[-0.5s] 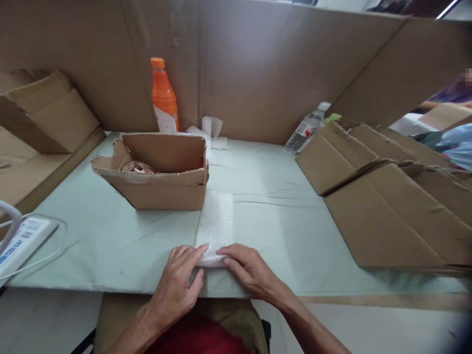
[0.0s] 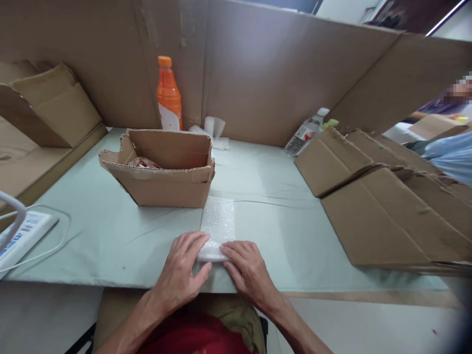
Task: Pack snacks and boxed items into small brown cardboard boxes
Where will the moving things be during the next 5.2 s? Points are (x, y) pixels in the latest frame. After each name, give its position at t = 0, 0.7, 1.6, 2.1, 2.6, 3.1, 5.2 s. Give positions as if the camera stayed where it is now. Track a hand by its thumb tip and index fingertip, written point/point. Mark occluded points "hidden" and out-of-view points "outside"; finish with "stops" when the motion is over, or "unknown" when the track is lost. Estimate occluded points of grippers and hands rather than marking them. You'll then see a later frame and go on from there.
small bubble-wrapped item: (214, 252) (214, 257) (217, 268) (233, 245) (222, 163) (169, 194) (167, 185)
small brown cardboard box with red snack packets: (164, 170) (164, 170) (164, 170) (172, 169) (170, 210) (165, 217) (174, 201)
left hand: (204, 257)/(210, 237) (197, 262)/(205, 241) (193, 254)/(203, 230) (146, 175)/(157, 175) (149, 242)/(163, 241) (140, 262)/(159, 258) (144, 239)/(121, 205)
right hand: (227, 260)/(219, 252) (225, 263)/(218, 254) (223, 262)/(219, 251) (243, 240)/(244, 239) (231, 167)/(239, 163) (179, 191)/(176, 193) (212, 215)/(215, 197)

